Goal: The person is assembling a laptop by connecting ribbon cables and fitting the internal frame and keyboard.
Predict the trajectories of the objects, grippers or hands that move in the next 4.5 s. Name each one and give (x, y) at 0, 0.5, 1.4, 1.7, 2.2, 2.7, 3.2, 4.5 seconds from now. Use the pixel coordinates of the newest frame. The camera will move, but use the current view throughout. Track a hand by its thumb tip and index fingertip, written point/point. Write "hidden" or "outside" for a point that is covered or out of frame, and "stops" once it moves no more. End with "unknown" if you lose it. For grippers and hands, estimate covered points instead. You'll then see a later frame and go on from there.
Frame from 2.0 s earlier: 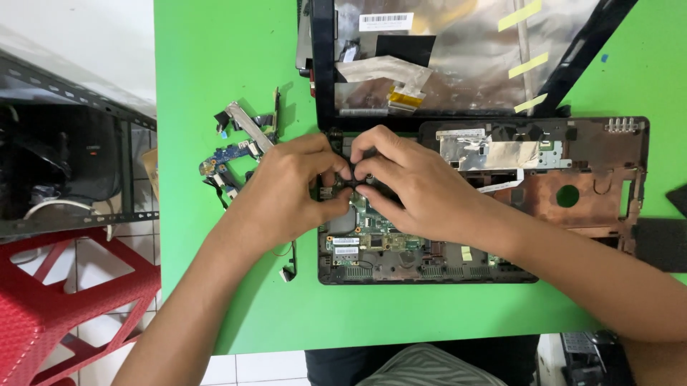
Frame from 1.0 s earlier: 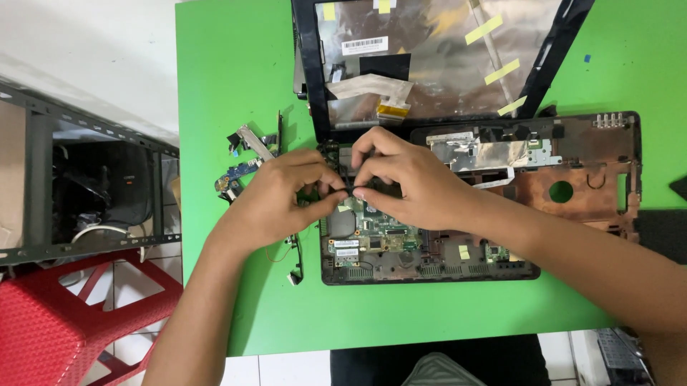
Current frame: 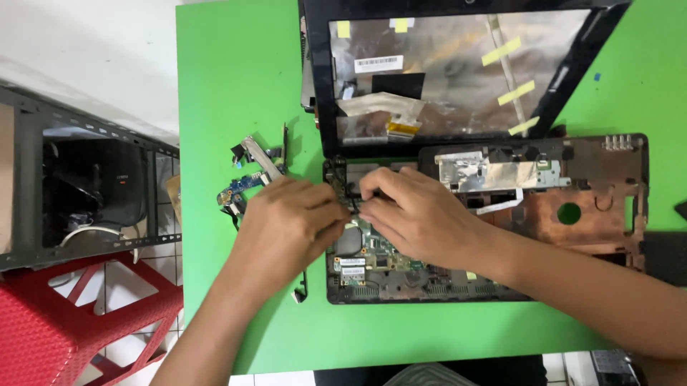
left hand: (345, 219)/(343, 222) (336, 207)/(334, 223) (349, 211)/(347, 206) (346, 210)/(345, 210) (347, 211)/(346, 219) (351, 211)/(349, 212) (351, 206)/(347, 205) (346, 217)/(345, 202)
right hand: (365, 208)/(371, 214) (363, 216)/(375, 215) (363, 210)/(370, 204) (370, 206)/(375, 209) (368, 212)/(384, 218) (366, 212)/(373, 210) (367, 207)/(368, 201) (368, 206)/(370, 209)

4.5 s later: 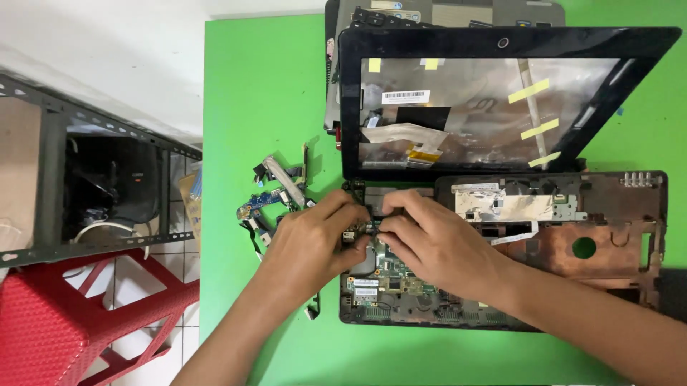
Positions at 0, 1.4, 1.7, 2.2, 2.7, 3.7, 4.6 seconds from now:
black display cable with connector: (371, 228) (373, 229) (371, 227) (378, 224) (379, 221) (381, 213) (383, 224)
left hand: (362, 240)/(362, 225) (360, 247)/(365, 229) (353, 224)/(358, 215) (349, 218)/(355, 207) (424, 312)/(463, 288) (372, 221)/(360, 219) (368, 232)/(382, 228)
right hand: (384, 231)/(386, 234) (385, 234)/(385, 227) (381, 239)/(385, 234) (387, 230)/(379, 223) (405, 235)/(385, 225) (398, 221)/(388, 213) (424, 198)/(403, 197)

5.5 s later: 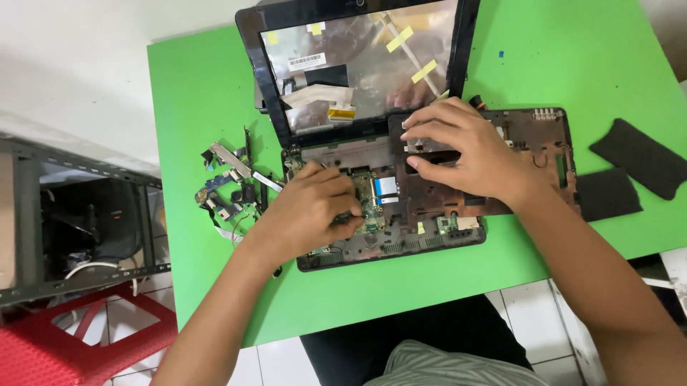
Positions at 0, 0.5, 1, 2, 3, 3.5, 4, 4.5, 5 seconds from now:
black laptop frame with copper underside: (483, 167) (483, 161) (475, 154) stops
left hand: (362, 220)/(351, 217) (358, 216)/(352, 213) (338, 215)/(339, 214) (339, 218)/(343, 223) (347, 214)/(346, 215) stops
right hand: (408, 155)/(404, 137) (408, 153)/(403, 139) (376, 209)/(381, 211) (382, 212)/(370, 214) (373, 207)/(369, 210) stops

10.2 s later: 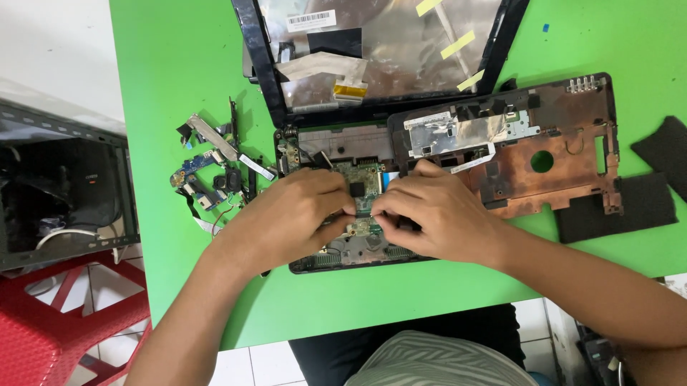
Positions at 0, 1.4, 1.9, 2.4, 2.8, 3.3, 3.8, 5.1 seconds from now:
black laptop frame with copper underside: (510, 155) (534, 161) (571, 114) (581, 136) (460, 178) (407, 143) (458, 205) (485, 104)
left hand: (349, 220)/(346, 215) (365, 217)/(349, 211) (361, 212)/(345, 214) (356, 207)/(338, 206) (318, 177)/(341, 137) (277, 140)/(279, 98) (240, 232)/(253, 240) (326, 158)/(323, 155)
right hand: (379, 212)/(378, 214) (465, 159)/(480, 96) (586, 20)/outside (571, 21)/(530, 41) (388, 111)/(405, 75) (558, 105)/(551, 36) outside/(558, 87) (589, 149)/(599, 121)

